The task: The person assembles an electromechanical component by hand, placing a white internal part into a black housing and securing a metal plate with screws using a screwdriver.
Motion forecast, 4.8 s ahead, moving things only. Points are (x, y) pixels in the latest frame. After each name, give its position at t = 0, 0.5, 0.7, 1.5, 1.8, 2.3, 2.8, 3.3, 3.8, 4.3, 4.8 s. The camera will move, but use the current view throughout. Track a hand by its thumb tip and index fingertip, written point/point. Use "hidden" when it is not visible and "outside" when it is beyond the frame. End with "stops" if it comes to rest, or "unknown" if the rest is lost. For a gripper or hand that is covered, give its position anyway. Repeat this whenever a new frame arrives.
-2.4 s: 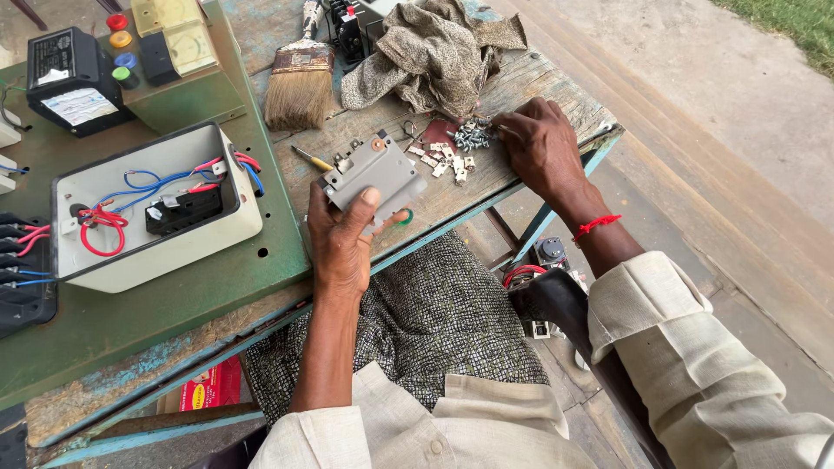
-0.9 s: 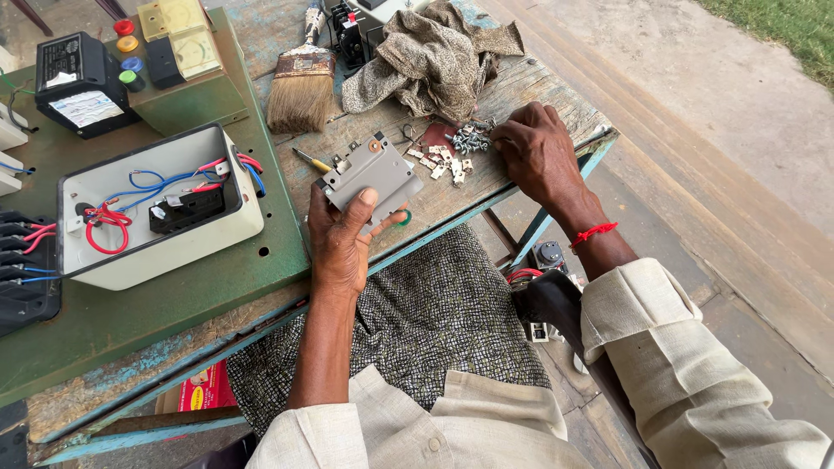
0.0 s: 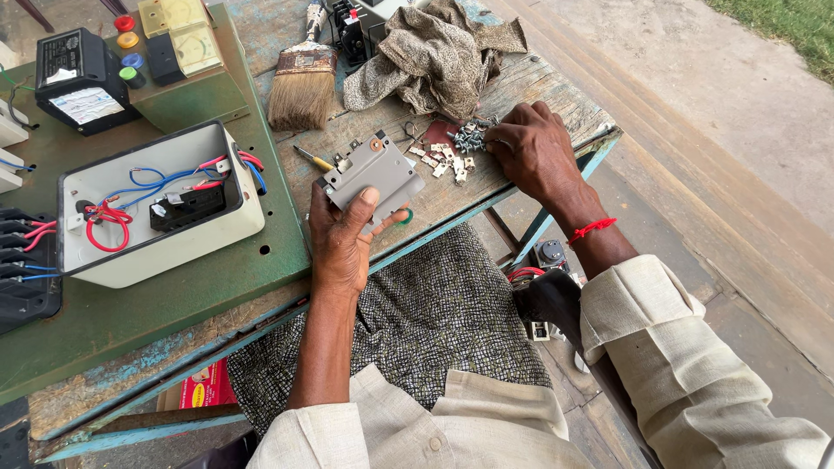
black housing with grey metal plate: (373, 179) (372, 181) (370, 178) (364, 174) (360, 175) (357, 176) (369, 202) (371, 216) stops
left hand: (373, 195)/(354, 168) (368, 195)/(355, 169) (366, 194)/(357, 172) (357, 188)/(362, 179) (353, 186)/(362, 177) (348, 187)/(361, 181) (356, 211)/(373, 201) (361, 225)/(368, 211) (365, 228)/(369, 212) stops
right hand: (491, 148)/(488, 142) (492, 149)/(494, 144) (489, 138)/(495, 137) (389, 165)/(404, 159) (387, 157)/(391, 162) (385, 157)/(384, 155) (408, 244)/(372, 151) (411, 247)/(389, 166) (411, 249)/(391, 175) (410, 255)/(388, 177) (416, 251)/(397, 171)

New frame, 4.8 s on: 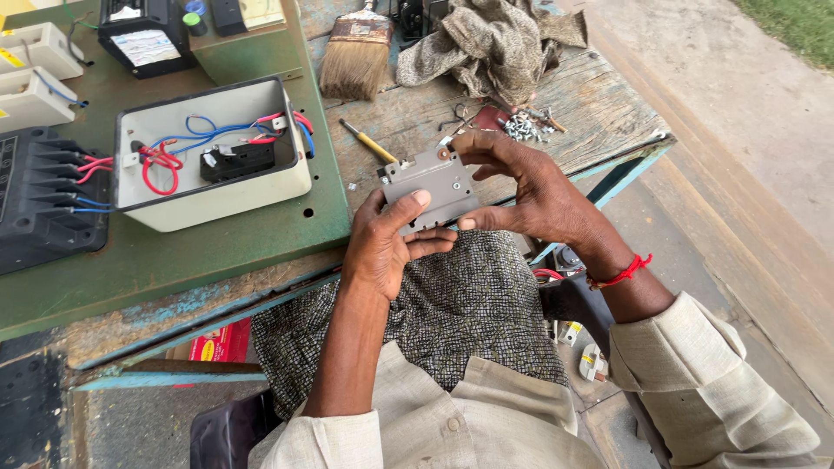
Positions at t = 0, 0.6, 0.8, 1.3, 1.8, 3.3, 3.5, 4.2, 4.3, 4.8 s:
black housing with grey metal plate: (429, 190) (427, 189) (427, 190) (428, 187) (425, 186) (416, 148) stops
small metal screw: hidden (547, 138) (545, 128) (458, 175) (450, 181) (456, 139) (455, 138) (462, 135) (461, 135) (455, 138)
left hand: (418, 197)/(420, 188) (417, 196)/(416, 189) (418, 197)/(415, 189) (418, 195)/(417, 191) (416, 195)/(414, 189) (407, 155)/(419, 158) stops
right hand: (467, 226)/(459, 144) (553, 143)/(550, 143) (557, 136)/(555, 134) (470, 188)/(465, 173) (463, 193)/(458, 182) (467, 150)/(462, 145) (466, 147)/(462, 141) (479, 127)/(471, 126) (476, 128)/(468, 125) (463, 145)/(457, 138)

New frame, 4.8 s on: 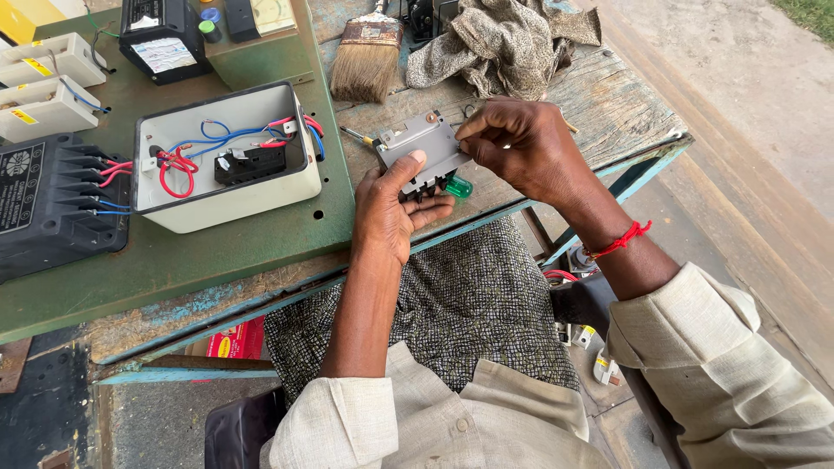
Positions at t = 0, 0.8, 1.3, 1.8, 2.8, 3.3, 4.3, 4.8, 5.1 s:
left hand: (415, 159)/(419, 161) (421, 163)/(415, 162) (424, 164)/(413, 164) (425, 166)/(410, 165) (422, 168)/(406, 164) (421, 167)/(405, 161) (426, 170)/(406, 163) stops
right hand: (466, 147)/(460, 140) (466, 151)/(463, 148) (464, 155)/(464, 148) (458, 158)/(468, 151) (469, 123)/(486, 151) (454, 161)/(478, 149) (456, 155)/(479, 155) stops

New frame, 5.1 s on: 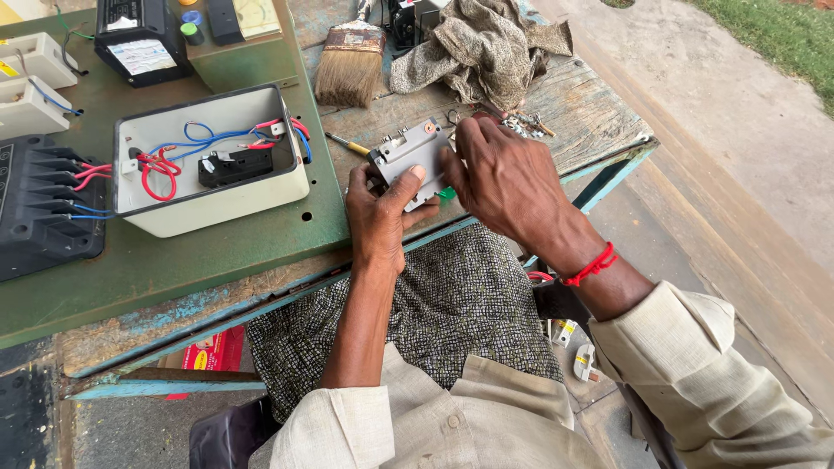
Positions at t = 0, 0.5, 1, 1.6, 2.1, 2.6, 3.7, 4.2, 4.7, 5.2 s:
right hand: (447, 152)/(473, 154) (446, 147)/(475, 158) (534, 142)/(534, 138) (526, 134)/(524, 136) (537, 134)/(516, 124) (530, 136)/(512, 129) (512, 138)/(508, 130) (508, 132)/(507, 126) (510, 132)/(508, 137) (479, 131)/(475, 132)

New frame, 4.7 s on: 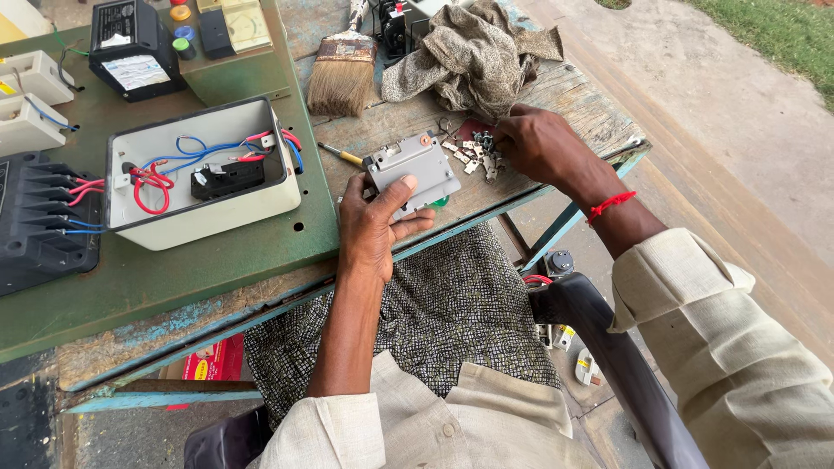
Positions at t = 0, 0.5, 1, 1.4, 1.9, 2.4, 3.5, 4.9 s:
small metal screw: hidden (449, 130) (440, 135) (433, 139) (429, 141) (431, 160) (426, 163) (433, 147)
right hand: (503, 137)/(501, 142) (468, 139)/(465, 139) (422, 162)/(421, 157) (440, 142)/(446, 140) (446, 146)/(434, 142) (445, 166)/(435, 158) (433, 167)/(432, 157) (440, 147)/(446, 144)

